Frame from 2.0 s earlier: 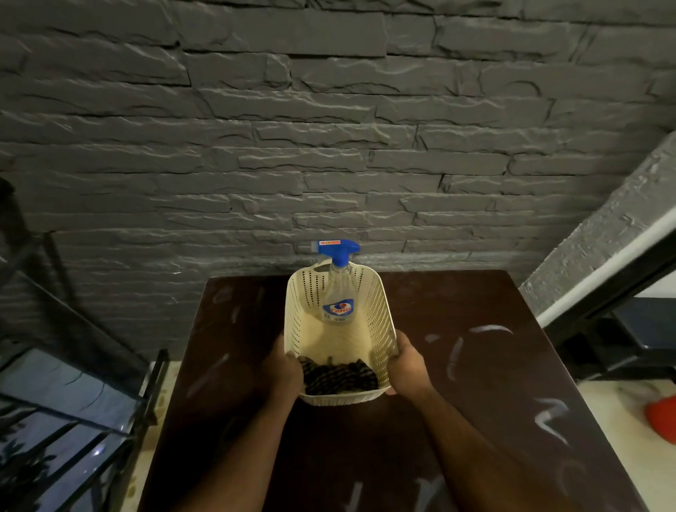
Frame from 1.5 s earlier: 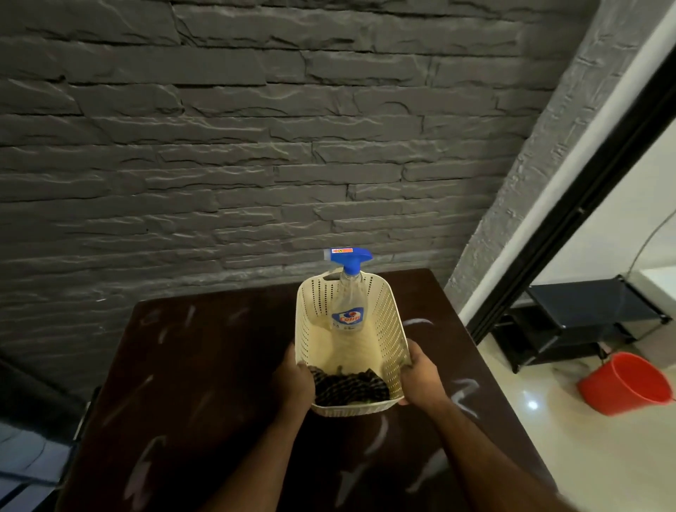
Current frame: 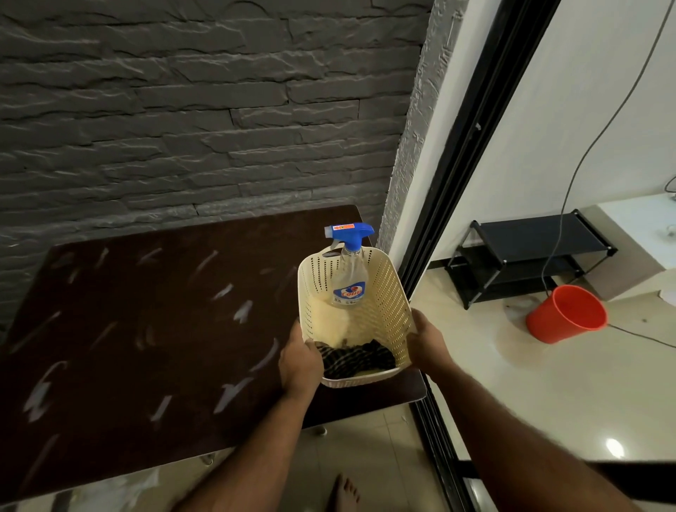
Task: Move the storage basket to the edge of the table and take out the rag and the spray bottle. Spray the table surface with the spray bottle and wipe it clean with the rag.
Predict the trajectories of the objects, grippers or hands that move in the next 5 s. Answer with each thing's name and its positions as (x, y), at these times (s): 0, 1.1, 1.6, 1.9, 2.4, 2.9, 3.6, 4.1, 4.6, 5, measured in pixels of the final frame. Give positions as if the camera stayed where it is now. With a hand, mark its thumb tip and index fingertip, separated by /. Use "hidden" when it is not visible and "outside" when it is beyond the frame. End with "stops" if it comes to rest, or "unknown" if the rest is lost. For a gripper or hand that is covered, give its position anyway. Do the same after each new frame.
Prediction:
dark checkered rag: (354, 359) (339, 359) (341, 352) (339, 321) (293, 293) (276, 295) (236, 298) (75, 326) outside outside
clear spray bottle with blue nozzle: (350, 271) (350, 268) (350, 268) (350, 268) (350, 268) (348, 271) (325, 261) (138, 300) (46, 342) (34, 320)
left hand: (308, 341)/(301, 317) (291, 318)/(293, 311) (287, 317)/(293, 312) (294, 302)/(298, 304) (301, 277)/(305, 279) (281, 279)/(287, 281) (238, 281)/(246, 280) (72, 306)/(90, 302) outside/(0, 330) outside
right hand: (406, 331)/(404, 312) (359, 358)/(355, 344) (357, 348)/(352, 342) (344, 320)/(343, 319) (325, 289)/(323, 282) (339, 265)/(351, 243) (319, 211)/(331, 213) (129, 248)/(145, 242) (51, 298)/(72, 295) (23, 286)/(49, 283)

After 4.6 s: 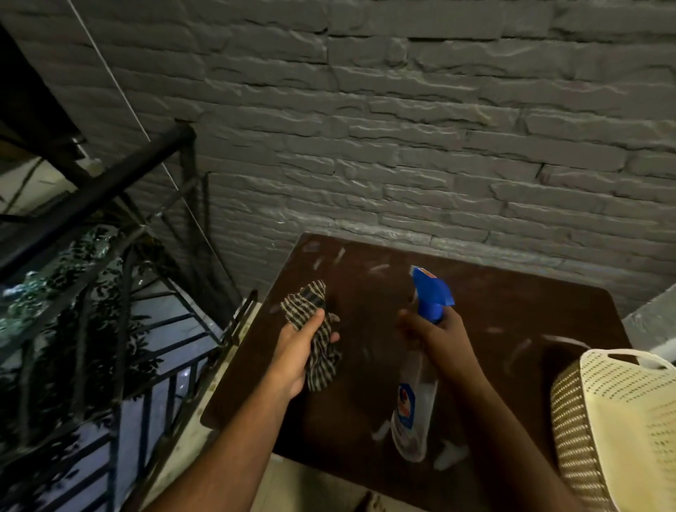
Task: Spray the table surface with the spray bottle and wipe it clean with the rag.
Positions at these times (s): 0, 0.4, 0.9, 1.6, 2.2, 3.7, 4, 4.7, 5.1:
dark checkered rag: (314, 331) (301, 307) (289, 288) (273, 239) (287, 232) (308, 234) (319, 238) (314, 238) (323, 249)
clear spray bottle with blue nozzle: (419, 365) (397, 333) (382, 320) (319, 254) (327, 255) (333, 254) (331, 252) (332, 249) (333, 260)
left hand: (323, 314)/(329, 313) (311, 290)/(315, 292) (297, 269)/(302, 275) (277, 224)/(281, 234) (288, 220)/(288, 235) (312, 231)/(305, 234) (327, 240)/(324, 236) (311, 240)/(306, 236) (319, 245)/(313, 244)
right hand: (400, 313)/(406, 313) (373, 290)/(378, 290) (356, 274)/(362, 272) (310, 237)/(318, 242) (317, 252)/(322, 254) (325, 253)/(329, 255) (324, 251)/(328, 252) (326, 250)/(328, 250) (331, 254)/(333, 256)

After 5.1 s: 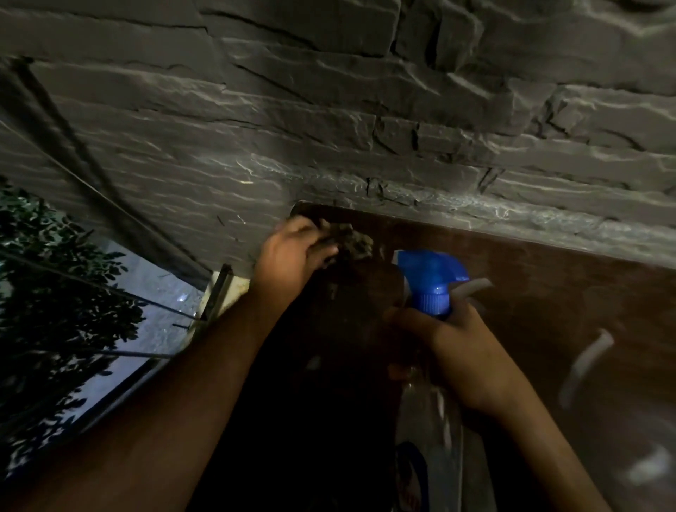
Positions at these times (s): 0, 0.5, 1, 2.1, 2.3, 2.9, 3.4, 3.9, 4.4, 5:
dark checkered rag: (340, 243) (346, 218) (333, 234) (344, 220) (349, 278) (339, 258) (336, 258) (339, 251) (341, 244) (340, 261)
clear spray bottle with blue nozzle: (428, 396) (458, 413) (440, 420) (392, 470) (391, 479) outside outside outside outside outside
left hand: (332, 236)/(319, 230) (337, 218)/(323, 214) (327, 232)/(316, 227) (342, 217)/(333, 209) (338, 277)/(333, 267) (338, 259)/(328, 249) (336, 268)/(326, 259) (332, 248)/(324, 237) (332, 242)/(321, 229) (336, 261)/(325, 247)
right hand: (390, 319)/(389, 311) (416, 333)/(415, 319) (394, 344)/(394, 328) (346, 398)/(353, 376) (343, 410)/(351, 384) (342, 443)/(355, 422) (362, 449)/(367, 418) (368, 444)/(370, 413) (364, 444)/(369, 416) (364, 449)/(370, 422)

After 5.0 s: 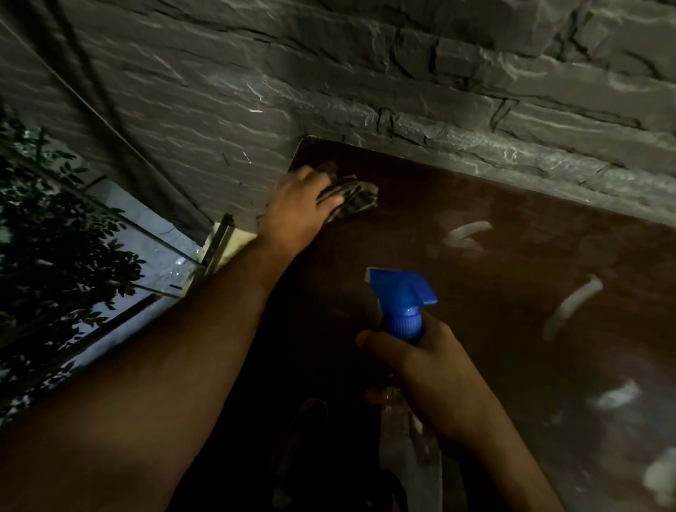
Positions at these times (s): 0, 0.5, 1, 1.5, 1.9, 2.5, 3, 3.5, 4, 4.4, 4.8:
dark checkered rag: (345, 196) (332, 213) (337, 261) (323, 260) (322, 260) (340, 264) (325, 267) (320, 263) (312, 302) (301, 326) (341, 341)
clear spray bottle with blue nozzle: (407, 413) (414, 446) (415, 455) (399, 479) outside outside outside outside outside outside outside
left hand: (341, 195)/(331, 183) (321, 213)/(312, 203) (322, 252)/(317, 244) (312, 264)/(305, 254) (311, 258)/(302, 248) (332, 267)/(326, 253) (323, 279)/(317, 264) (311, 263)/(303, 244) (316, 306)/(308, 271) (299, 323)/(300, 292) (332, 345)/(337, 312)
right hand: (359, 342)/(366, 325) (364, 369)/(371, 348) (362, 376)/(368, 357) (341, 397)/(348, 377) (362, 434)/(372, 406) (346, 474)/(353, 439) (316, 483)/(324, 455) (302, 503)/(307, 466) outside/(306, 483) outside/(314, 482) outside/(303, 500)

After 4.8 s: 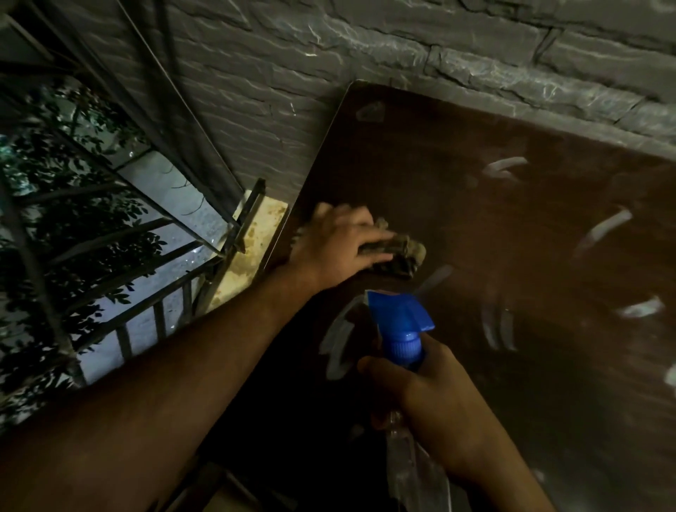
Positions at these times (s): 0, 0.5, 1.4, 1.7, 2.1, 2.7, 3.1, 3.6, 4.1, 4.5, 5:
dark checkered rag: (387, 251) (381, 244) (366, 227) (366, 228) (371, 286) (373, 301) (360, 252) (335, 252) (315, 303) (372, 304) (331, 258)
clear spray bottle with blue nozzle: (412, 439) (420, 452) (428, 481) (416, 500) (424, 478) (432, 489) (437, 503) outside outside outside outside
left hand: (380, 252)/(384, 228) (377, 243)/(380, 219) (365, 225)/(366, 202) (365, 224)/(366, 202) (365, 288)/(372, 259) (361, 314)/(377, 283) (361, 257)/(359, 232) (336, 252)/(332, 231) (305, 305)/(309, 278) (365, 306)/(371, 275) (333, 257)/(328, 235)
right hand: (363, 371)/(367, 344) (369, 380)/(371, 350) (369, 408)/(376, 381) (354, 423)/(363, 398) (370, 401)/(374, 376) (373, 413)/(377, 381) (376, 428)/(380, 405) (382, 451)/(383, 416) (345, 473)/(350, 438) (339, 501)/(349, 467) outside/(382, 496)

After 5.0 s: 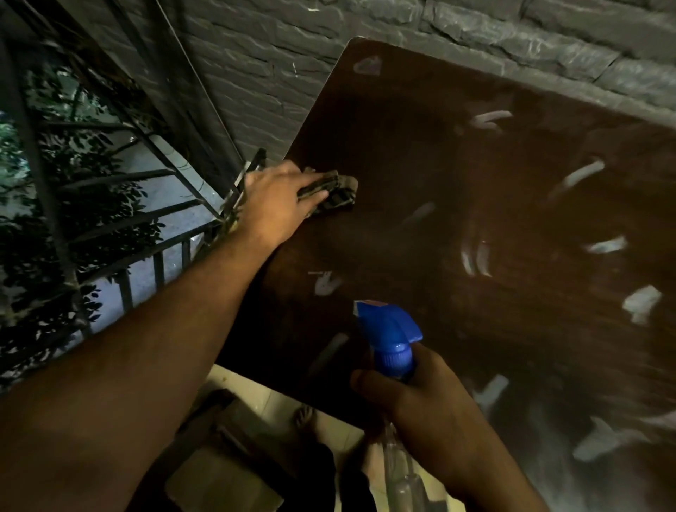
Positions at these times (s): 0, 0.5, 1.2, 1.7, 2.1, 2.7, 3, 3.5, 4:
dark checkered rag: (325, 191) (309, 235) (305, 277) (318, 270) (288, 219) (282, 274) (282, 290) (263, 269) (263, 278)
clear spray bottle with blue nozzle: (399, 447) (394, 442) (392, 458) (382, 470) (390, 467) (369, 459) (375, 469) (369, 490) (377, 488)
left hand: (327, 188)/(323, 170) (303, 237)/(303, 215) (293, 272)/(303, 248) (311, 275)/(318, 249) (281, 222)/(277, 204) (272, 282)/(275, 257) (269, 308)/(271, 278) (256, 277)/(250, 253) (254, 281)/(247, 257)
right hand: (353, 384)/(359, 362) (348, 373)/(351, 352) (340, 394)/(345, 366) (325, 402)/(335, 375) (335, 402)/(338, 370) (314, 393)/(320, 357) (318, 407)/(325, 372) (302, 425)/(314, 398) (319, 425)/(325, 398)

